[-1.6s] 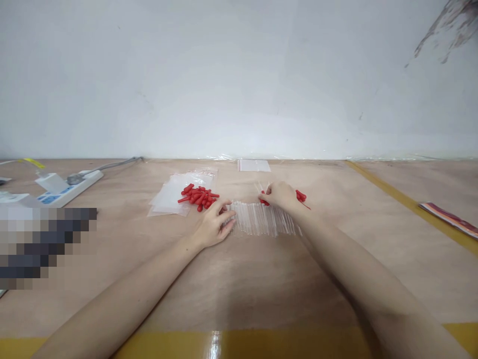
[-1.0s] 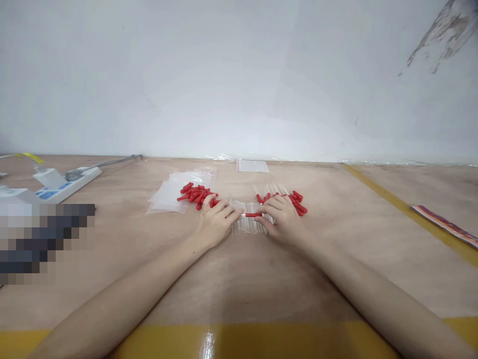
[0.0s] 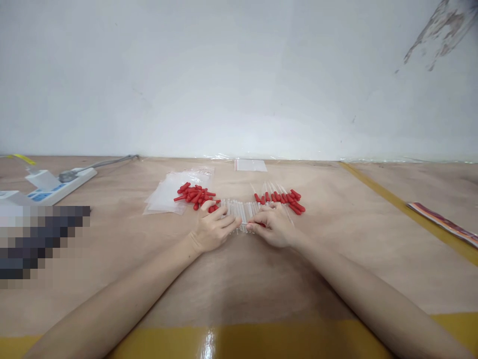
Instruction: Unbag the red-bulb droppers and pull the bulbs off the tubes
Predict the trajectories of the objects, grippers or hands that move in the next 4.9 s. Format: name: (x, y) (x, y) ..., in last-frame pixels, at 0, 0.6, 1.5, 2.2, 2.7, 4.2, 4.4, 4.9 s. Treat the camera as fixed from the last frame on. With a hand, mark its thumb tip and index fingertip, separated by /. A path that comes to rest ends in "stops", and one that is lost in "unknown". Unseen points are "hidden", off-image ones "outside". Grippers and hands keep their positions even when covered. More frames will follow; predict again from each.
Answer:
red rubber bulb: (250, 222) (254, 226) (300, 190) (296, 198) hidden hidden hidden hidden
clear dropper tube: (243, 222) (244, 223) (241, 204) hidden hidden hidden hidden hidden
red rubber bulb: (257, 197) (257, 197) (257, 197) (257, 197) (258, 198) (253, 222) (254, 222) (259, 221)
clear dropper tube: hidden (253, 188) (253, 188) (253, 188) (253, 188) (246, 223) (246, 223) (247, 220)
left hand: (232, 218)/(239, 221) (237, 220)/(240, 222) (233, 211)/(244, 206) (252, 240)/(255, 217) (248, 234)/(252, 218) (235, 220)/(241, 222) (235, 221)/(240, 222) (240, 219)/(240, 224)
right hand: (247, 225)/(252, 233) (256, 222)/(255, 221) (300, 194)/(301, 189) (292, 208)/(296, 213) (258, 198)/(263, 201) (248, 227)/(252, 230) (249, 227)/(253, 233) (259, 222)/(254, 222)

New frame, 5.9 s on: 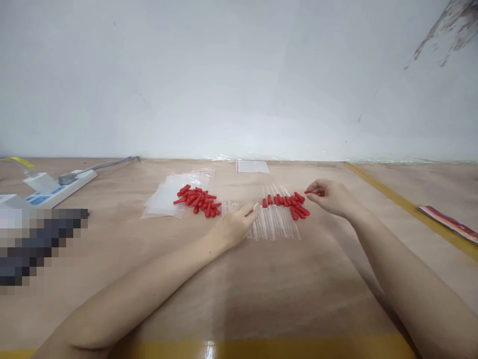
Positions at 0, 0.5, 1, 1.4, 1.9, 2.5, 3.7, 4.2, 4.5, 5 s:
red rubber bulb: (308, 192) (309, 202) (303, 208) hidden hidden hidden hidden hidden hidden hidden
red rubber bulb: hidden hidden hidden (298, 198) (293, 199) (279, 196) (252, 222) (255, 225) (271, 202) (305, 201)
clear dropper tube: hidden hidden hidden hidden (287, 190) (265, 194) (246, 221) (247, 224) (228, 203) (256, 208)
left hand: (249, 218)/(253, 221) (266, 239)/(263, 228) (239, 233)/(242, 228) (239, 234)/(242, 230) (239, 234)/(243, 230) (235, 211)/(240, 199) (234, 217)/(242, 221) (233, 218)/(240, 222) (217, 207)/(221, 205) (249, 217)/(252, 220)
right hand: (309, 196)/(308, 194) (299, 213)/(306, 209) (300, 209)/(307, 207) (304, 200)/(295, 197) (297, 201)/(288, 202) (281, 200)/(281, 196) (252, 224)/(254, 223) (251, 228)/(257, 235) (273, 208)/(270, 208) (305, 206)/(306, 202)

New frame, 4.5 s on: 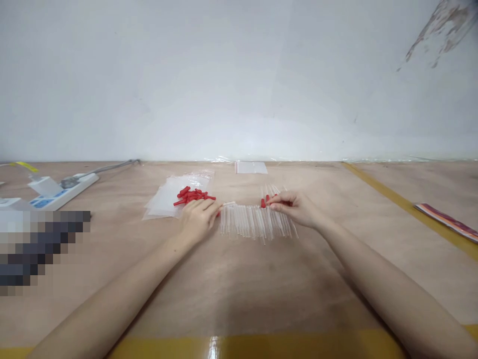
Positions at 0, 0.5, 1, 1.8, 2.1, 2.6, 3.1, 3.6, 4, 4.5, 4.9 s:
red rubber bulb: (270, 202) (303, 201) (298, 205) hidden hidden hidden hidden hidden hidden hidden hidden
clear dropper tube: (227, 204) (255, 208) hidden hidden hidden hidden hidden hidden hidden hidden hidden
red rubber bulb: hidden hidden hidden (285, 196) (281, 187) (253, 212) (254, 218) stops
clear dropper tube: hidden hidden hidden hidden (268, 182) (242, 212) (248, 216) (246, 222) stops
left hand: (217, 208)/(220, 206) (248, 218)/(251, 221) (274, 249)/(265, 222) (256, 233)/(257, 220) (244, 210)/(248, 201) (242, 211)/(242, 211) (241, 213)/(247, 215) (245, 222)/(244, 220) (246, 217)/(237, 231) (247, 215)/(240, 228) (247, 223)/(240, 220)
right hand: (271, 208)/(268, 208) (303, 206)/(303, 202) (298, 208)/(302, 209) (282, 201)/(278, 203) (286, 188)/(283, 189) (259, 218)/(252, 208) (255, 217)/(255, 217) (251, 222)/(256, 231) (256, 217)/(254, 219) (256, 216)/(259, 214) (255, 224)/(258, 229)

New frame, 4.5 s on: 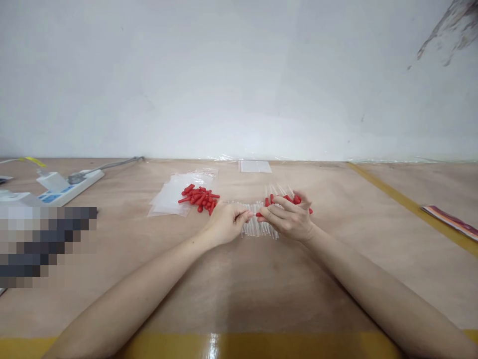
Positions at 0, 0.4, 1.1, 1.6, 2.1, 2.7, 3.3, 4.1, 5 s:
red rubber bulb: (259, 214) (258, 218) (255, 221) (264, 219) (307, 184) (310, 200) (306, 205) hidden hidden
clear dropper tube: (252, 214) (251, 218) (251, 220) (255, 219) (250, 202) (257, 209) hidden hidden hidden
left hand: (252, 212)/(245, 225) (252, 220)/(246, 217) (252, 220)/(246, 220) (248, 220)/(243, 221) (241, 212)/(250, 203) (262, 226)/(261, 212) (264, 233)/(271, 220) (242, 225)/(247, 219) (242, 226)/(247, 221)
right hand: (262, 214)/(264, 212) (260, 221)/(263, 227) (257, 222)/(258, 222) (266, 219)/(265, 217) (309, 185)/(303, 178) (306, 204)/(308, 202) (305, 206)/(309, 206) (303, 187)/(305, 188) (284, 180)/(289, 183)

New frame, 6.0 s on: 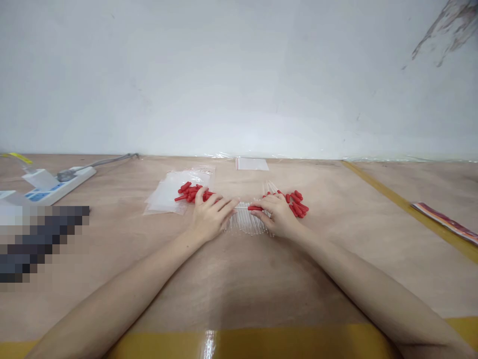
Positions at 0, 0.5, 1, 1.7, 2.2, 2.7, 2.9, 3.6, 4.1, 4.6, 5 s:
red rubber bulb: (255, 208) (250, 214) (250, 216) (246, 216) (248, 216) (291, 185) (300, 179) (301, 199) hidden hidden hidden
clear dropper tube: (242, 207) (244, 214) (244, 216) (242, 215) (241, 215) (225, 196) (240, 198) (274, 214) hidden hidden hidden
red rubber bulb: hidden hidden hidden hidden hidden hidden hidden hidden hidden (282, 191) (257, 211)
clear dropper tube: hidden hidden hidden hidden hidden hidden hidden hidden hidden (273, 184) (245, 209)
left hand: (232, 210)/(239, 203) (241, 215)/(243, 216) (243, 216)/(242, 220) (235, 214)/(238, 217) (243, 214)/(235, 227) (219, 200)/(223, 207) (232, 207)/(242, 202) (285, 226)/(274, 226) (229, 223)/(230, 222) (230, 226)/(232, 224) (237, 212)/(250, 202)
right hand: (253, 212)/(250, 209) (250, 219)/(249, 215) (251, 221)/(249, 217) (244, 218)/(255, 227) (255, 214)/(247, 215) (284, 185)/(283, 178) (298, 181)/(296, 179) (297, 203)/(303, 200) (284, 191)/(289, 194) (280, 190)/(287, 194) (253, 214)/(258, 213)

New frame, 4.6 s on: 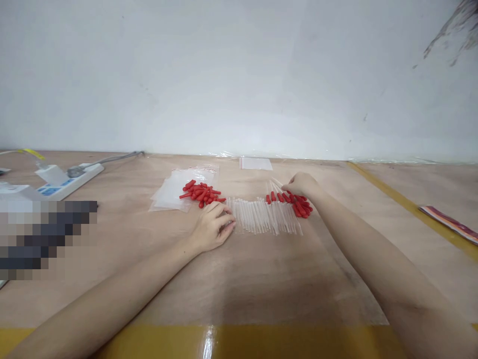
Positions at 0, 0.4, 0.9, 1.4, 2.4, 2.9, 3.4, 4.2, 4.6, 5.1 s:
red rubber bulb: (286, 190) (261, 210) (248, 212) (251, 215) (303, 190) (303, 198) hidden hidden hidden hidden
clear dropper tube: (277, 183) (249, 208) (244, 212) (245, 215) (286, 210) hidden hidden hidden hidden hidden
red-bulb dropper: hidden hidden hidden hidden hidden hidden (286, 193) (263, 194) (248, 210) (246, 214)
left hand: (234, 224)/(235, 222) (241, 211)/(253, 201) (240, 213)/(243, 216) (244, 214)/(240, 225) (281, 216)/(284, 219) (284, 225)/(277, 215) (225, 207)/(226, 205) (228, 206)/(230, 190) (235, 211)/(241, 211) (240, 212)/(241, 215)
right hand: (284, 190)/(291, 194) (257, 213)/(262, 212) (250, 213)/(251, 213) (257, 210)/(253, 213) (304, 191)/(311, 191) (301, 199)/(305, 199) (287, 190)/(291, 193) (267, 197)/(266, 195) (247, 216)/(248, 213) (250, 213)/(254, 215)

